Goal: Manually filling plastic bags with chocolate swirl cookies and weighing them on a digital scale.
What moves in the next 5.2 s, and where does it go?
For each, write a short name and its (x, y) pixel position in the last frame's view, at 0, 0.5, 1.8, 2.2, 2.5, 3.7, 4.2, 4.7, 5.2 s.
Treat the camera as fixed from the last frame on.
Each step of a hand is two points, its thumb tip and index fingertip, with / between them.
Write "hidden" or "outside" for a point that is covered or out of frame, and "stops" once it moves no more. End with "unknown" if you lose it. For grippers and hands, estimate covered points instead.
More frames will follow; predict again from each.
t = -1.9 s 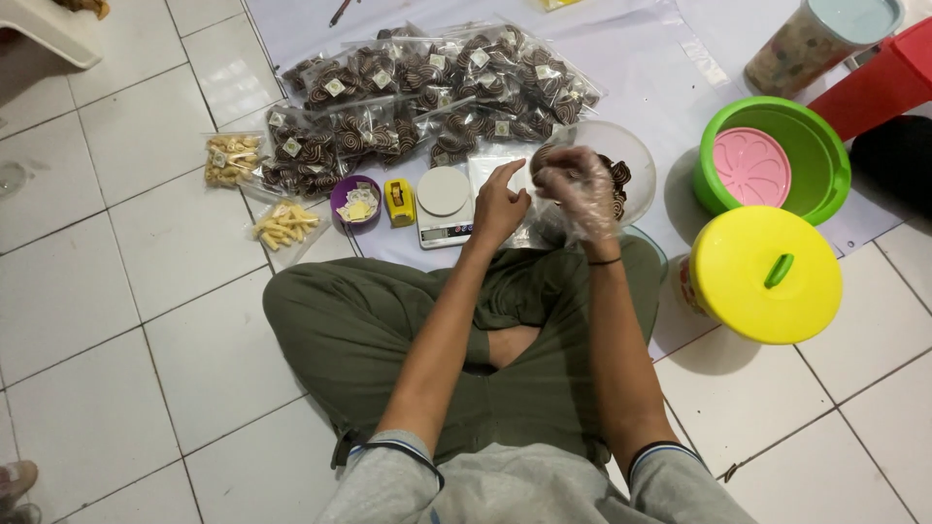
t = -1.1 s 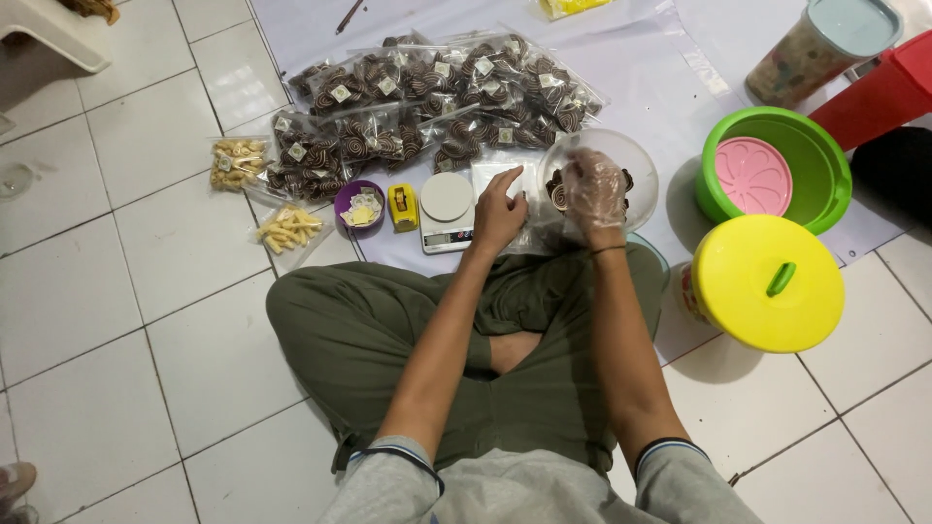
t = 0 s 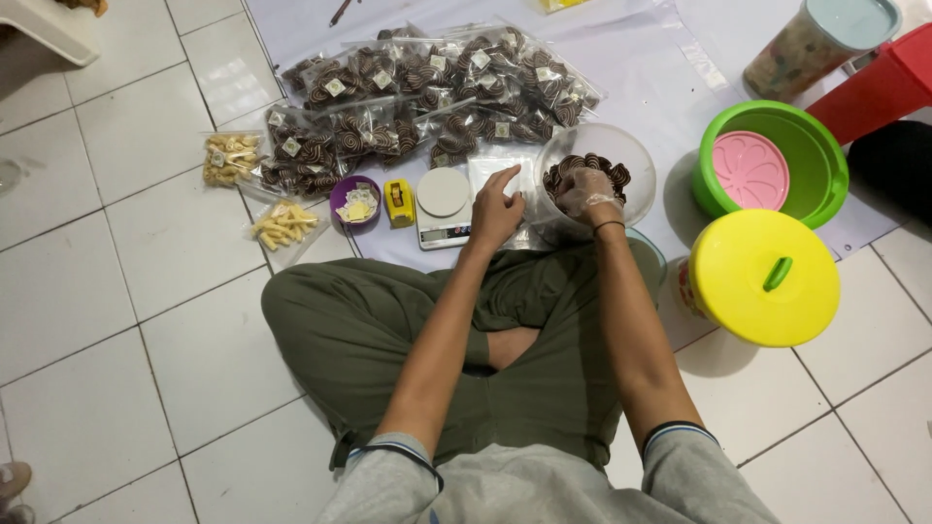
clear plastic bag of swirl cookies: (536, 214) (535, 215) (534, 220) (532, 219) (531, 212) (470, 185) (441, 203) stops
left hand: (517, 199)/(521, 168) (517, 199)/(520, 168) (518, 204)/(523, 171) (514, 202)/(521, 169) (509, 200)/(522, 169) (359, 217)/(354, 204) (355, 215)/(351, 205) (354, 213)/(352, 205) (362, 215)/(361, 206)
right hand: (558, 199)/(559, 194) (535, 181)/(550, 171) (602, 187)/(599, 172) (567, 173)/(577, 151) (521, 203)/(519, 177) (472, 161)/(471, 163) (487, 211)/(487, 184) (489, 198)/(499, 163) (504, 171)/(507, 141)

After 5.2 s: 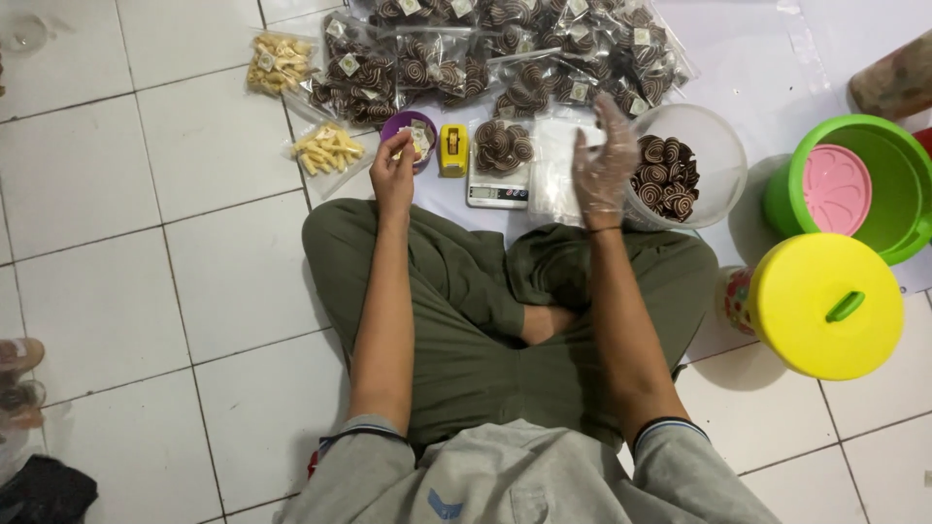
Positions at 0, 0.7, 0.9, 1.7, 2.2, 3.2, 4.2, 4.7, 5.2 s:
left hand: (410, 146)/(408, 135) (605, 189)/(629, 171) (633, 183)/(631, 180) (453, 140)/(449, 120) (437, 148)/(431, 136) (438, 150)/(434, 139) (455, 164)/(456, 153) (485, 204)/(490, 193) (481, 194)/(495, 174)
right hand: (584, 125)/(604, 92) (646, 156)/(651, 160) (650, 154)/(653, 156) (574, 135)/(574, 137) (536, 142)/(538, 144) (535, 158)/(559, 145) (527, 123)/(521, 121) (538, 148)/(535, 138) (546, 140)/(551, 119)

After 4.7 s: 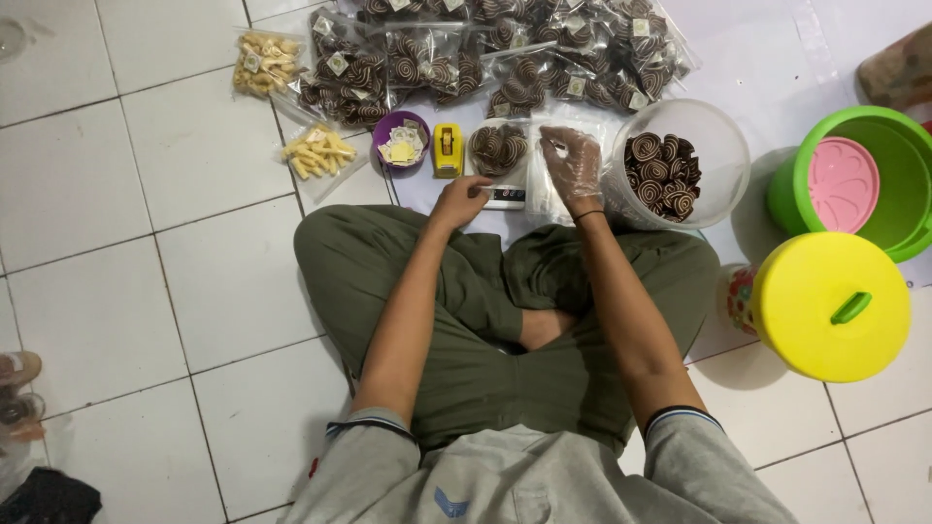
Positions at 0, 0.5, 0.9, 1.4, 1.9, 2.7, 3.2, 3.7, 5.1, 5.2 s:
left hand: (486, 195)/(491, 184) (482, 185)/(497, 164) (454, 157)/(456, 140) (451, 158)/(454, 140) (488, 177)/(490, 149) (483, 177)/(489, 153) (485, 178)/(497, 162) (486, 182)/(494, 166) (440, 157)/(446, 132) (442, 158)/(447, 133)
right hand: (542, 139)/(538, 129) (550, 130)/(555, 108) (567, 135)/(588, 93) (569, 133)/(594, 93) (565, 130)/(542, 118) (521, 140)/(522, 131) (516, 133)/(521, 130) (516, 139)/(518, 128) (658, 121)/(654, 117) (671, 124)/(665, 122)

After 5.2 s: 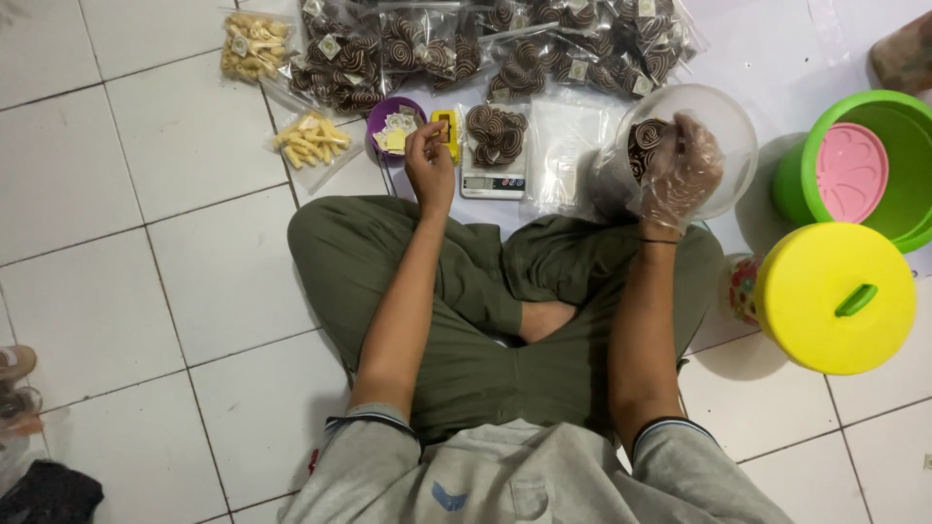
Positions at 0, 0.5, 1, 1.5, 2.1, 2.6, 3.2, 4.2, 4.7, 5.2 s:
clear round tub of swirl cookies: (684, 154) (684, 154) (687, 155) (694, 152) (689, 152) (688, 155) (700, 139) (708, 145) stops
chocolate swirl cookie: (651, 134) (634, 113) hidden hidden hidden hidden hidden hidden hidden hidden
left hand: (440, 148)/(446, 122) (444, 151)/(448, 127) (495, 148)/(503, 132) (629, 141)/(629, 100) (632, 148)/(620, 109) (632, 154)/(620, 114) (643, 133)/(634, 96) (459, 117)/(463, 103) stops
right hand: (682, 117)/(675, 115) (634, 104)/(636, 93) (712, 156)/(707, 158) (735, 163)/(737, 152) (660, 187)/(668, 175) (642, 191)/(654, 177) (720, 145)/(718, 134) (596, 99)/(595, 89) (551, 107)/(549, 105) (597, 102)/(598, 89)

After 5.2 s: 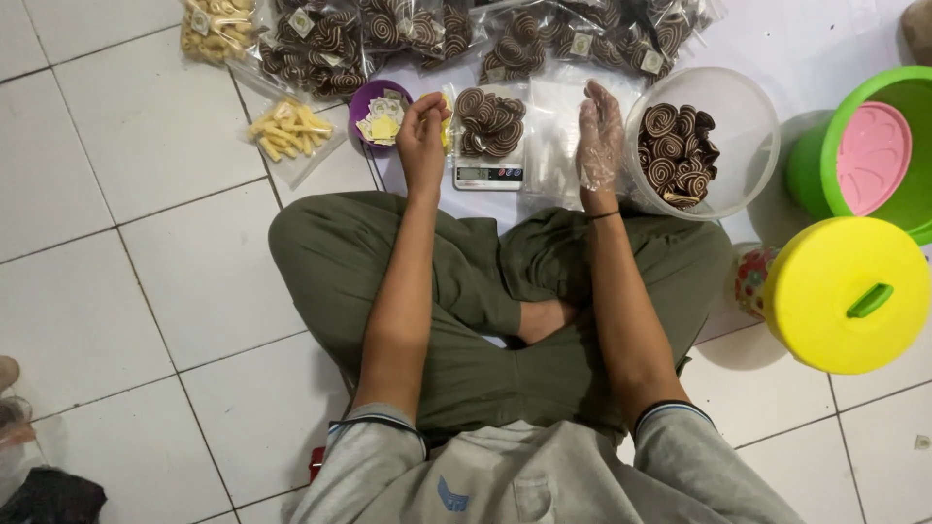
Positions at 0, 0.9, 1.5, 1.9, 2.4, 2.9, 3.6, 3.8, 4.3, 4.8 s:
clear plastic bag of swirl cookies: (489, 122) (489, 122) (483, 136) (511, 139) (535, 151) (539, 145) stops
left hand: (435, 114)/(441, 99) (462, 109)/(464, 86) (482, 112)/(497, 101) (486, 111)/(490, 72) (407, 124)/(409, 110) (425, 137)/(413, 107) (406, 118)/(414, 118) (396, 127)/(403, 123) (410, 119)/(410, 110) (407, 107)/(404, 105)
right hand: (586, 104)/(588, 86) (541, 105)/(557, 66) (530, 111)/(547, 70) (551, 131)/(514, 127) (562, 139)/(529, 136) (568, 132)/(537, 126) (569, 131)/(537, 124) (571, 132)/(542, 125) (569, 129)/(538, 122) (573, 127)/(546, 122)

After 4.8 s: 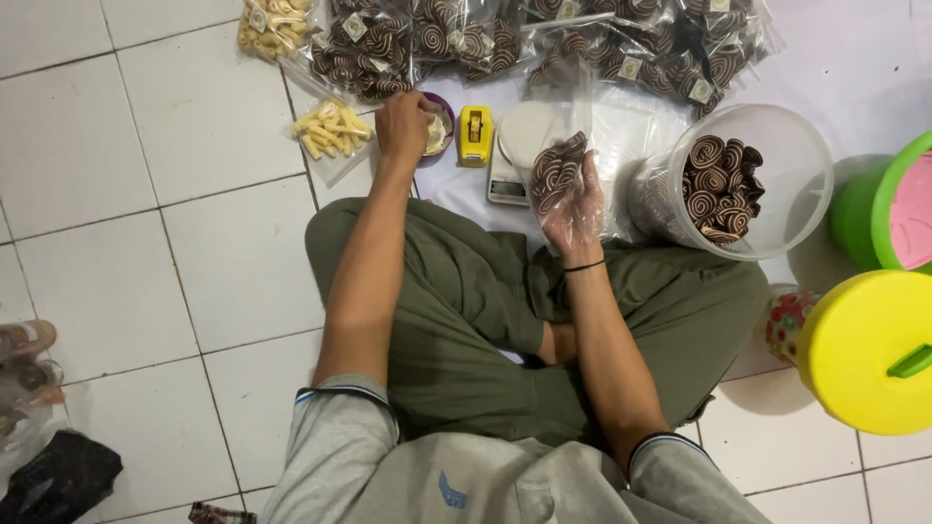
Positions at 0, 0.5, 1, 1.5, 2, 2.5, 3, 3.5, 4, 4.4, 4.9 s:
clear plastic bag of swirl cookies: (561, 160) (557, 152) (555, 150) (550, 153) (554, 150) (575, 150) (590, 156) (589, 158) (580, 152) (577, 151) (577, 159)
small paper label: hidden hidden hidden (423, 109) (428, 87) (523, 118) (537, 102) (554, 95) hidden hidden hidden
left hand: (428, 115)/(425, 113) (421, 109)/(422, 117) (415, 109)/(419, 115) (419, 121)/(425, 126) (424, 88)/(423, 88) (535, 129)/(533, 123) (544, 106)/(541, 99) (561, 88)/(554, 81) (553, 126)/(550, 115) (538, 126)/(539, 115) (565, 137)/(561, 138)
right hand: (591, 150)/(564, 142) (589, 144)/(560, 140) (588, 140)/(558, 141) (583, 144)/(551, 144) (589, 146)/(558, 143) (635, 147)/(594, 130) (662, 151)/(616, 131) (666, 148)/(614, 128) (652, 151)/(608, 130) (644, 151)/(607, 126) (638, 146)/(603, 120)

